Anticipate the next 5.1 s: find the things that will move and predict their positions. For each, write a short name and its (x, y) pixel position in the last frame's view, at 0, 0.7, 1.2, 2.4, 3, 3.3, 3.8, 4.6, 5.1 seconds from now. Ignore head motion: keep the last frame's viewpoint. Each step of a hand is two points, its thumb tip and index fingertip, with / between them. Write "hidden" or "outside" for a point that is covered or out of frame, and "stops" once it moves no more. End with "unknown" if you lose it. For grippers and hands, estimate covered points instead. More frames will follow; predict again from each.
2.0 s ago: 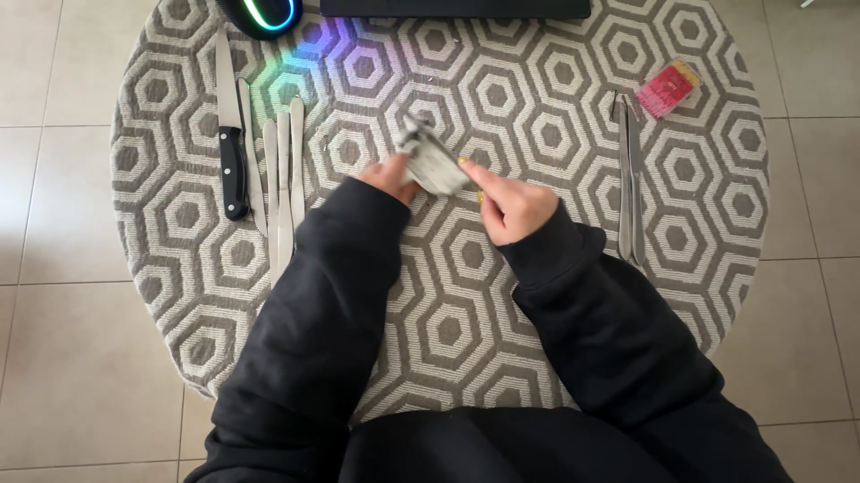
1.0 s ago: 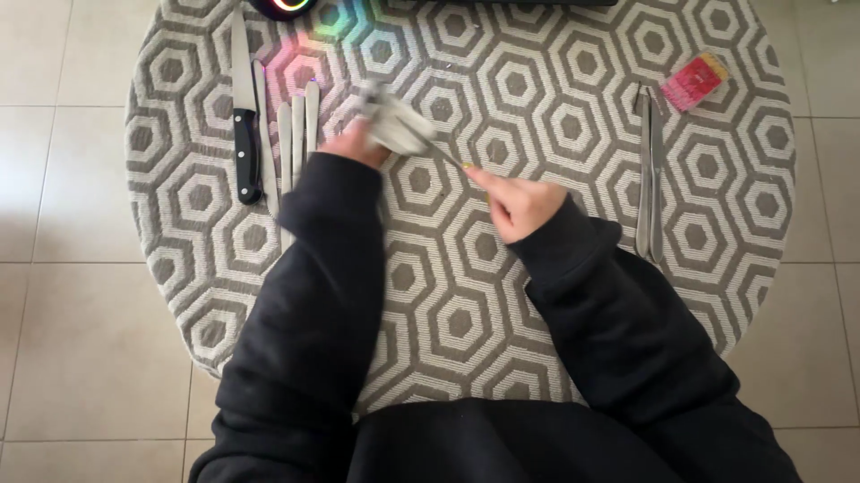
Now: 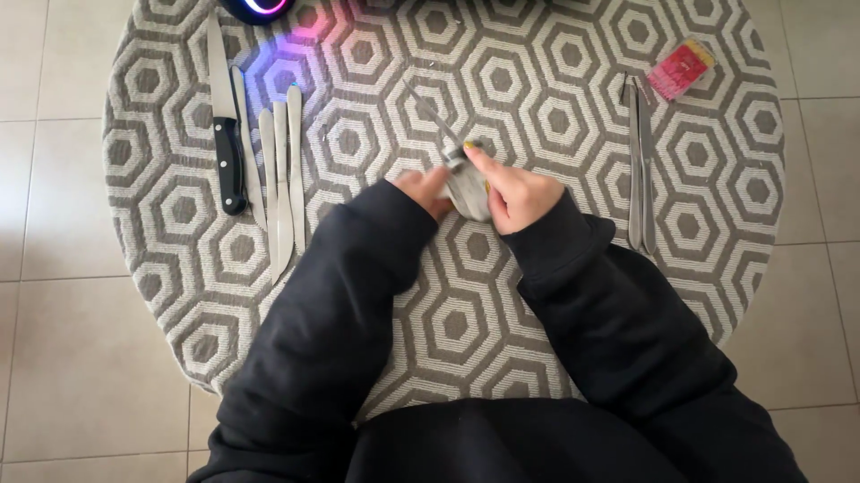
white handheld knife sharpener: (465, 185) (421, 147) (455, 174) (452, 168) (452, 164) (410, 134) (393, 122) (399, 125) (404, 129)
silver table knife: (461, 144) (454, 153) (459, 140) (460, 147) (459, 144) (454, 152) (449, 156) stops
left hand: (450, 205)/(446, 172) (408, 171)/(393, 153) (446, 196)/(426, 178) (437, 182)/(416, 169) (441, 178)/(418, 161) (404, 156)/(395, 149) (385, 143)/(358, 136) (394, 148)/(366, 135) (399, 151)/(382, 143)
right hand: (496, 185)/(468, 143) (489, 187)/(461, 154) (491, 181)/(466, 139) (491, 183)/(464, 146) (492, 182)/(465, 145) (490, 186)/(461, 151) (484, 188)/(456, 156) stops

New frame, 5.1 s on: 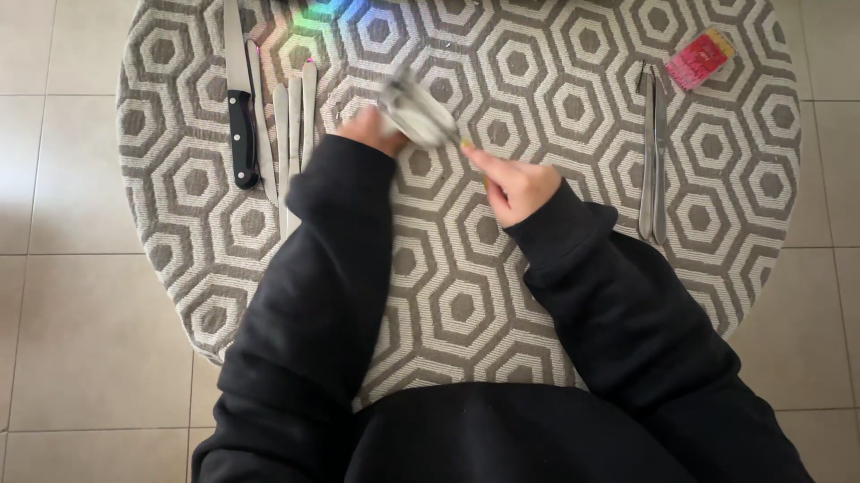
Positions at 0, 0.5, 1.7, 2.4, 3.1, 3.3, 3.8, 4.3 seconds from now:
white handheld knife sharpener: (414, 113) (428, 119) (414, 105) (414, 108) (416, 113) (478, 160) (470, 155) (426, 120)
silver table knife: (461, 144) (463, 134) (458, 143) (457, 143) (462, 139) (477, 124) (474, 124) (468, 131)
left hand: (407, 135)/(391, 127) (419, 140)/(402, 133) (408, 129)/(379, 115) (408, 134)/(383, 113) (407, 130)/(385, 110) (462, 175)/(444, 149) (455, 160)/(450, 146) (410, 136)/(399, 131)
right hand: (491, 174)/(463, 144) (493, 168)/(467, 134) (496, 178)/(464, 141) (496, 176)/(466, 142) (498, 172)/(469, 136) (506, 164)/(482, 122) (506, 166)/(483, 125) (501, 168)/(475, 129)

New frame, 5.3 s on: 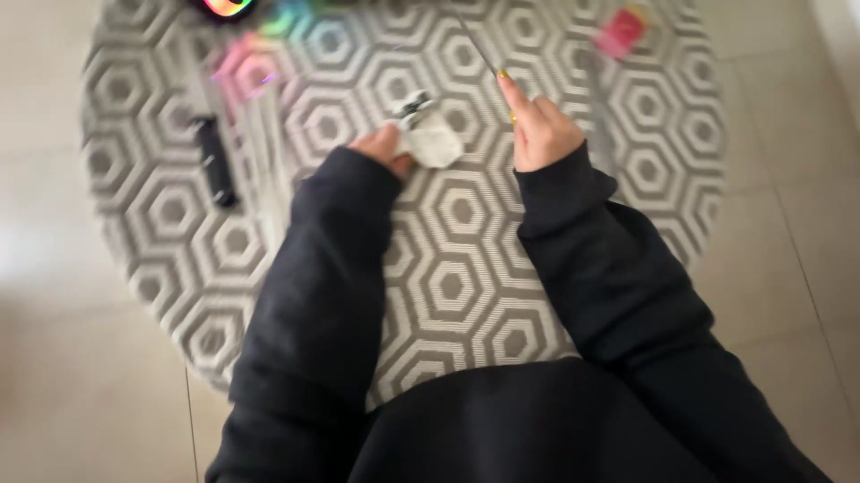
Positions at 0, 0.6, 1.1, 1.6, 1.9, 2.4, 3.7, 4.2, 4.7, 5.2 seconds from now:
white handheld knife sharpener: (427, 137) (381, 139) (364, 139) (287, 97) (287, 97) (287, 97) (287, 97) (295, 92) (378, 103) (399, 115)
silver table knife: (499, 75) (545, 117) (531, 120) (543, 126) stops
silver table knife: (267, 161) (267, 161) (267, 161) (228, 158) (213, 157) (196, 155) (300, 183) (372, 110) (400, 69) (376, 92)
left hand: (409, 157)/(392, 138) (374, 159)/(350, 144) (352, 166)/(335, 150) (235, 156)/(224, 160) (241, 173)/(218, 166) (223, 151)/(221, 154) (294, 148)/(305, 152) (294, 134)/(264, 106) (362, 137)/(365, 150) (384, 151)/(394, 134)
right hand: (524, 115)/(503, 74) (561, 149)/(557, 113) (523, 160)/(528, 129) (353, 143)/(341, 105) (352, 168)/(330, 121) (357, 166)/(342, 132) (356, 168)/(344, 136) (389, 132)/(378, 134) (413, 113)/(401, 122) (406, 134)/(393, 132)

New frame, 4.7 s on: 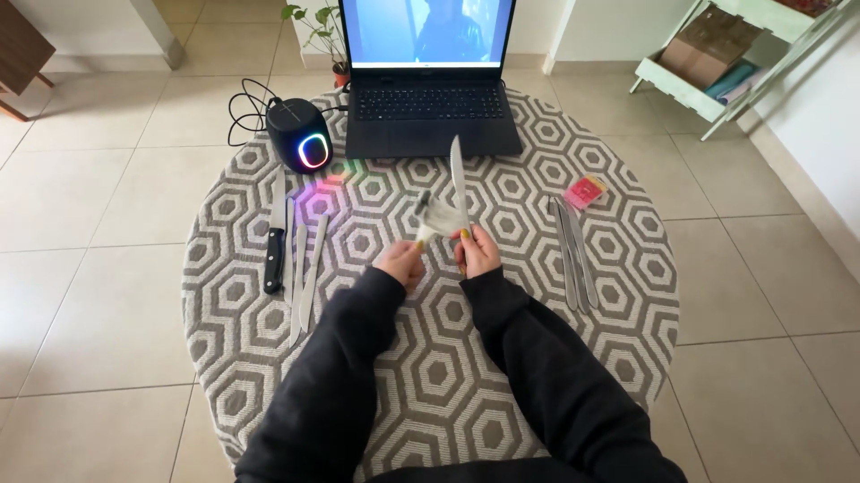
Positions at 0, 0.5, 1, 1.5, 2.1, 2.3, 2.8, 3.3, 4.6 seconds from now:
white handheld knife sharpener: (437, 220) (453, 231) (448, 242) (446, 223) (431, 225) (429, 228) (425, 226) (426, 224) (444, 216)
silver table knife: (461, 201) (448, 214) (357, 219) (383, 233) (408, 229) (405, 231) (403, 232) (407, 227) (404, 222)
left hand: (420, 245)/(421, 255) (438, 257)/(447, 245) (361, 239)/(376, 253) (384, 244)/(392, 248) (395, 257)/(406, 232) (387, 262)/(406, 231) (389, 254)/(409, 224) (389, 264)/(406, 230) (377, 258)/(402, 225)
right hand: (465, 230)/(455, 236) (458, 246)/(447, 243) (441, 248)/(453, 235) (465, 246)/(466, 228) (457, 249)/(454, 231) (454, 251)/(452, 233) (448, 251)/(449, 238) (459, 243)/(461, 238) (472, 243)/(476, 236)

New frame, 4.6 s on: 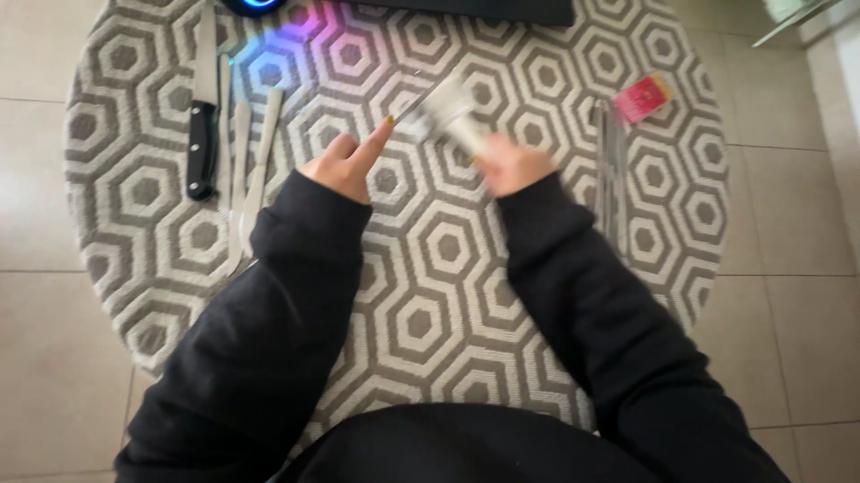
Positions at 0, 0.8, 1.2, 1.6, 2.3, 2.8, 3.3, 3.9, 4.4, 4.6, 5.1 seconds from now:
white handheld knife sharpener: (447, 113) (430, 119) (421, 130) (421, 139) (469, 108) (520, 83) (490, 94) (467, 106) (490, 91) (460, 112) (434, 134)
silver table knife: (394, 122) (404, 130) (396, 124) (396, 125) (399, 136) (399, 135) (404, 140) stops
left hand: (352, 167)/(390, 123) (365, 171)/(400, 132) (358, 167)/(393, 123) (359, 170)/(395, 127) (359, 174)/(395, 136) (360, 171)/(394, 133) (363, 173)/(398, 141) stops
right hand: (481, 156)/(487, 147) (482, 150)/(489, 143) (477, 162)/(482, 152) (480, 163)/(489, 161) (505, 147)/(510, 143) (528, 134)/(541, 134) (522, 138)/(529, 137) (510, 146)/(518, 146) (519, 134)/(527, 118) (506, 143)/(509, 128) (471, 161)/(471, 145)

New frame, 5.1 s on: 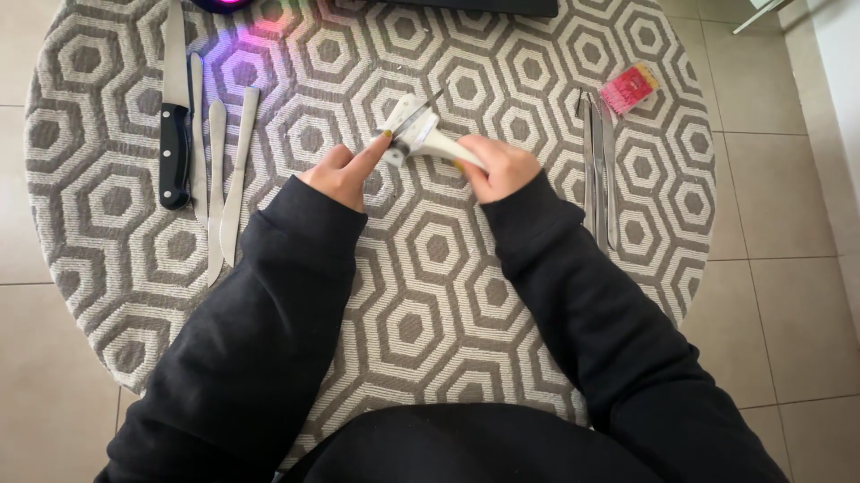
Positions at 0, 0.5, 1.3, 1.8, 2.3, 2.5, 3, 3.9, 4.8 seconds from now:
white handheld knife sharpener: (418, 131) (461, 100) (485, 89) (439, 117) (403, 148) (468, 95) (424, 125) (490, 85) (405, 148)
right hand: (456, 158)/(456, 142) (501, 132)/(506, 123) (511, 130)/(513, 118) (484, 149)/(478, 134) (450, 178)/(445, 164) (501, 137)/(503, 126) (471, 159)/(465, 152) (516, 128)/(522, 120) (450, 179)/(446, 167)

